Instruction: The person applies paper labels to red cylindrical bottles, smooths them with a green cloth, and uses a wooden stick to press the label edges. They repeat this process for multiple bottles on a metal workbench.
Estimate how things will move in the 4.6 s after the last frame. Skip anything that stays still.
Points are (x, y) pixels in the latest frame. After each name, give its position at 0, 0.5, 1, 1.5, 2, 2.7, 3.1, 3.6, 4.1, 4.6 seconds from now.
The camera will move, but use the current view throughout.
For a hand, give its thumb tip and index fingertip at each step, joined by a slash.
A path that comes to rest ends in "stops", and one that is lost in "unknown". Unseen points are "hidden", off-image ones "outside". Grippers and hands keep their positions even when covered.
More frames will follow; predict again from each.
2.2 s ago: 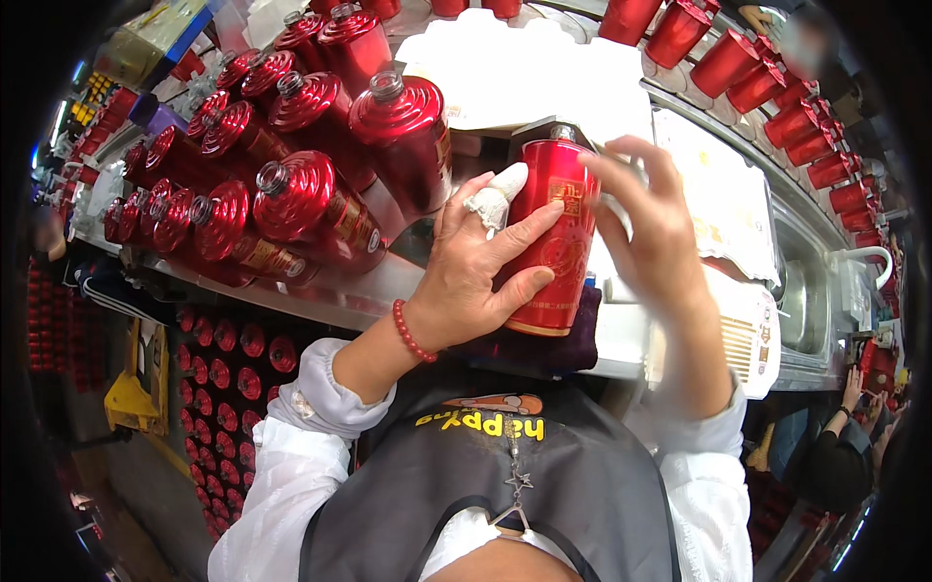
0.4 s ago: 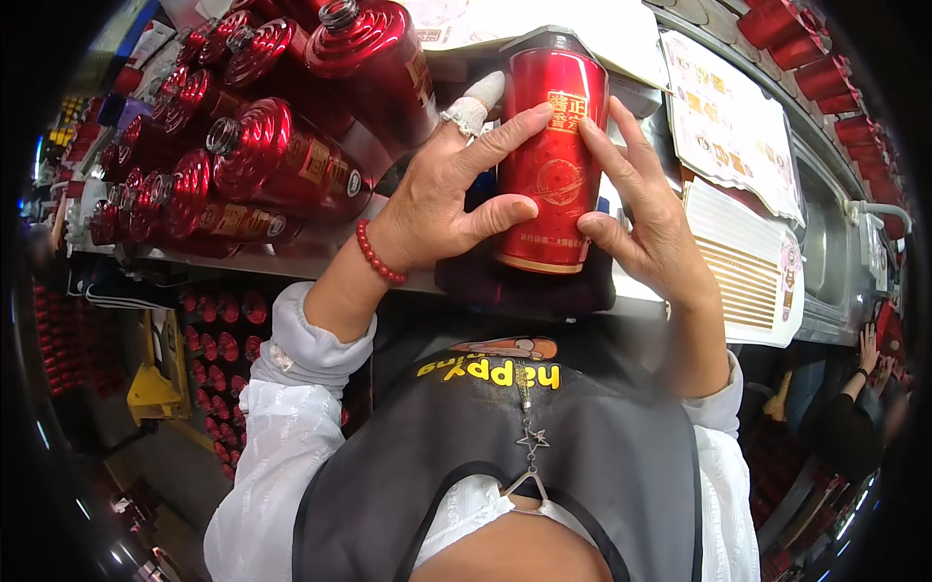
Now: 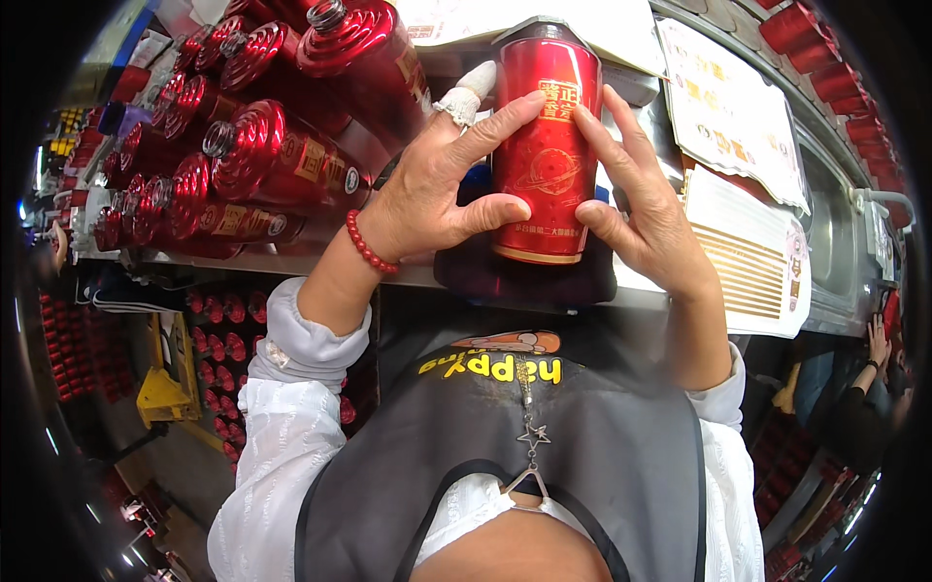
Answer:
left hand: (533, 222)/(546, 102) (510, 180)/(501, 79) (505, 151)/(505, 81) (465, 149)/(475, 101) (458, 134)/(481, 104) (495, 190)/(501, 172) (500, 185)/(505, 171) (500, 166)/(496, 163) (498, 160)/(493, 165) (534, 215)/(538, 135)

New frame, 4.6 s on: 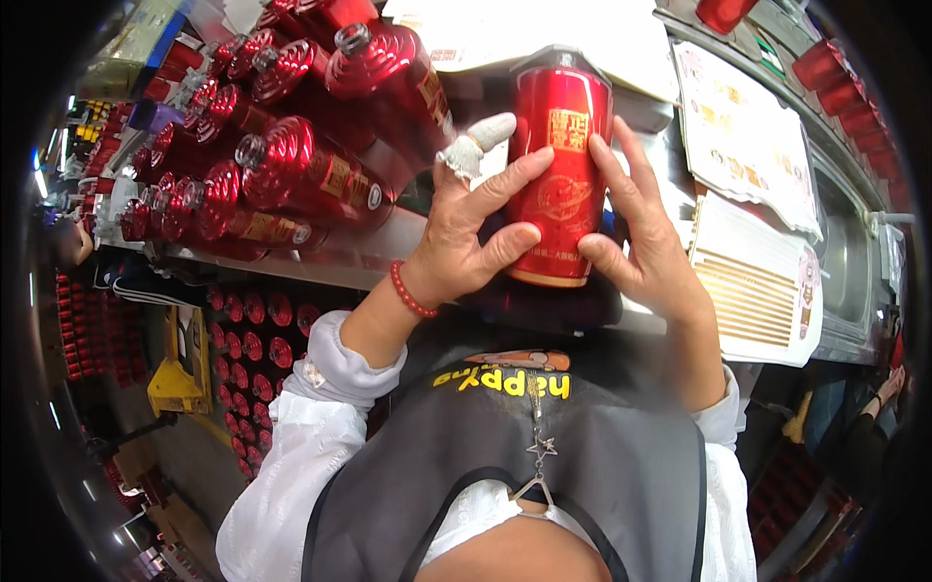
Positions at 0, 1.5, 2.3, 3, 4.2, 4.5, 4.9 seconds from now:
green scraper: hidden (568, 69) (556, 327) (615, 226) (636, 204) (630, 228) (579, 264)
green scraper: hidden hidden (447, 191) (424, 185) (470, 181) (496, 202) (492, 196)
left hand: (542, 239)/(549, 162) (492, 195)/(506, 155) (448, 214)/(427, 170) (402, 164)/(413, 148) (476, 169)/(474, 141) (493, 190)/(490, 164) (484, 181)/(483, 157)
right hand: (573, 247)/(590, 142) (565, 79)/(570, 58) (575, 312)/(564, 296) (620, 196)/(620, 188) (634, 176)/(636, 172) (614, 207)/(625, 188) (580, 299)/(569, 280)

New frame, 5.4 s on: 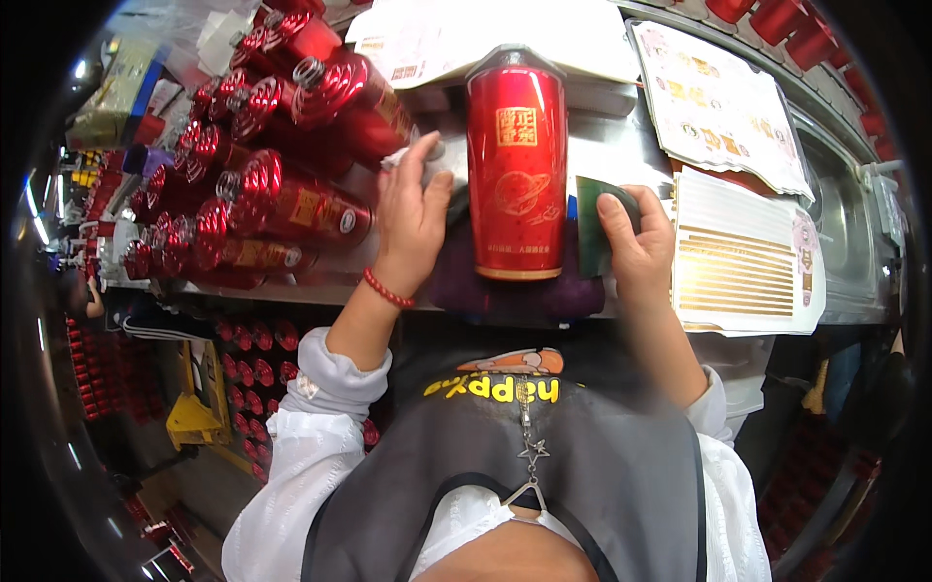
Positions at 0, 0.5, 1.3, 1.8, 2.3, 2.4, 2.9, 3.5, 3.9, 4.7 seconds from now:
green scraper: (600, 224) (593, 187) (527, 282) hidden hidden hidden hidden hidden hidden hidden
green scraper: (433, 208) (409, 214) stops
left hand: (458, 178)/(451, 146) (543, 306)/(558, 253) (524, 273)/(465, 170) (515, 283)/(451, 173) (522, 296)/(444, 185) (529, 299)/(460, 180) (518, 286)/(466, 181) (503, 292)/(454, 194) (502, 296)/(455, 194) (522, 277)/(472, 178)
right hand: (599, 196)/(601, 199) (584, 182)/(593, 175) (532, 288)/(530, 259) (766, 130)/(746, 115) (748, 76)/(747, 58) (761, 81)/(761, 65) (759, 62)/(763, 60) (735, 64)/(737, 62) (727, 64)/(734, 62) (744, 38)/(752, 35)

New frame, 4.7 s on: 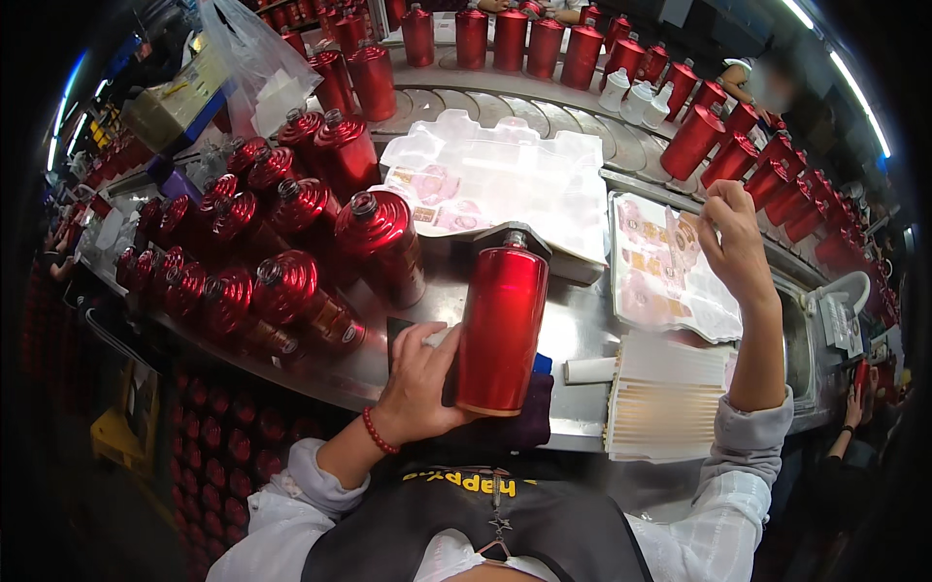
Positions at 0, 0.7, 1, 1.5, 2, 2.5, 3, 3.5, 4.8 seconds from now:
label with large gold characters and green seal: (681, 240) (504, 338) (533, 353) (526, 350) (506, 330) (501, 328) (504, 328) (502, 329) (517, 328)
left hand: (485, 408)/(463, 324) (503, 401)/(474, 317) (492, 403)/(466, 316) (497, 397)/(473, 312) (489, 388)/(490, 313) (491, 375)/(497, 310) (492, 375)/(495, 306) (494, 378)/(502, 311) (343, 475)/(349, 474)
right hand: (702, 220)/(709, 218) (547, 281)/(558, 280) (589, 320)/(598, 314) (567, 288)/(579, 286) (535, 285)/(532, 256) (521, 329)/(521, 278) (523, 334)/(527, 282) (517, 348)/(522, 293) (563, 426)/(563, 393)

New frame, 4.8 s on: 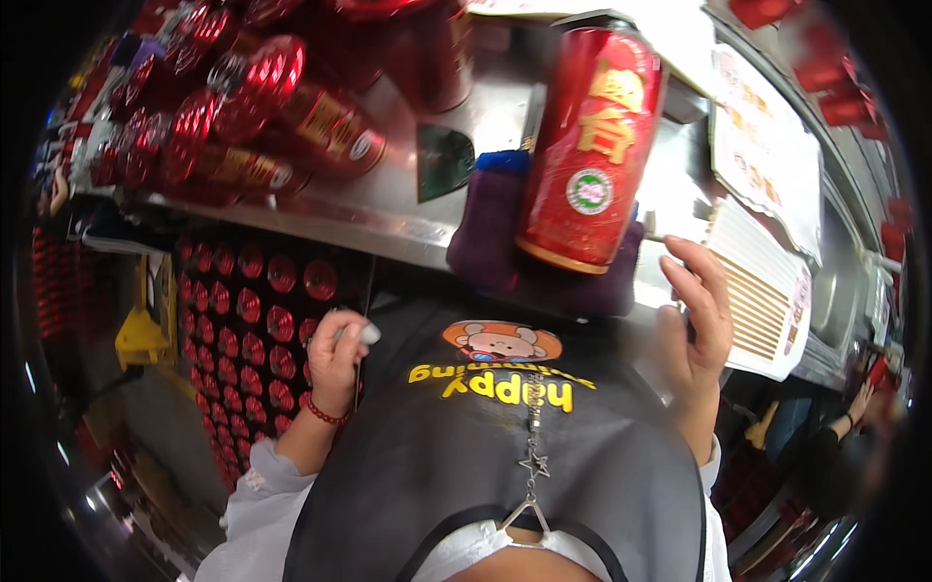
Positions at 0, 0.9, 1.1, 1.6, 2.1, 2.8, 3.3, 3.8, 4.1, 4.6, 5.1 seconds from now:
left hand: (357, 335)/(365, 332) (446, 411)/(450, 411) (459, 387)/(463, 388) (399, 412)/(402, 413) (381, 466)/(385, 465) (314, 417)/(341, 421) (427, 497)/(426, 503) (401, 431)/(400, 437) (383, 420)/(382, 426) (336, 418)/(330, 414) (578, 177)/(570, 74)
right hand: (655, 302)/(663, 257) (647, 304)/(647, 259) (649, 312)/(650, 269) (682, 349)/(684, 326) (670, 350)/(668, 328) (675, 321)/(670, 296) (681, 326)/(672, 308) (597, 332)/(596, 327) (576, 338)/(577, 330) (607, 435)/(610, 423) (638, 220)/(669, 152)

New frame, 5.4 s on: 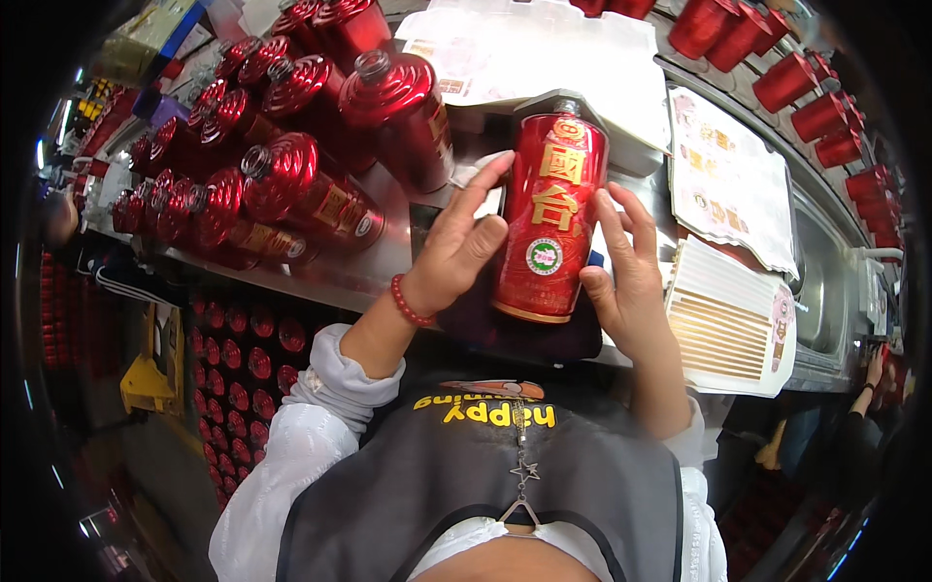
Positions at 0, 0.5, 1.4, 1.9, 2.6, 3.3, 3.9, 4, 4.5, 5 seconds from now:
left hand: (506, 224)/(507, 156) (502, 235)/(503, 160) (527, 256)/(543, 160) (540, 263)/(561, 191) (547, 251)/(560, 170) (552, 230)/(561, 145) (551, 229)/(558, 149) (549, 225)/(557, 150) (544, 232)/(550, 140) (538, 222)/(532, 135)
right hand: (570, 269)/(594, 194) (573, 282)/(594, 197) (567, 272)/(586, 182) (560, 276)/(566, 196) (574, 250)/(592, 166) (583, 222)/(596, 149) (575, 220)/(586, 144) (577, 219)/(586, 143) (590, 223)/(605, 146) (591, 202)/(607, 151)

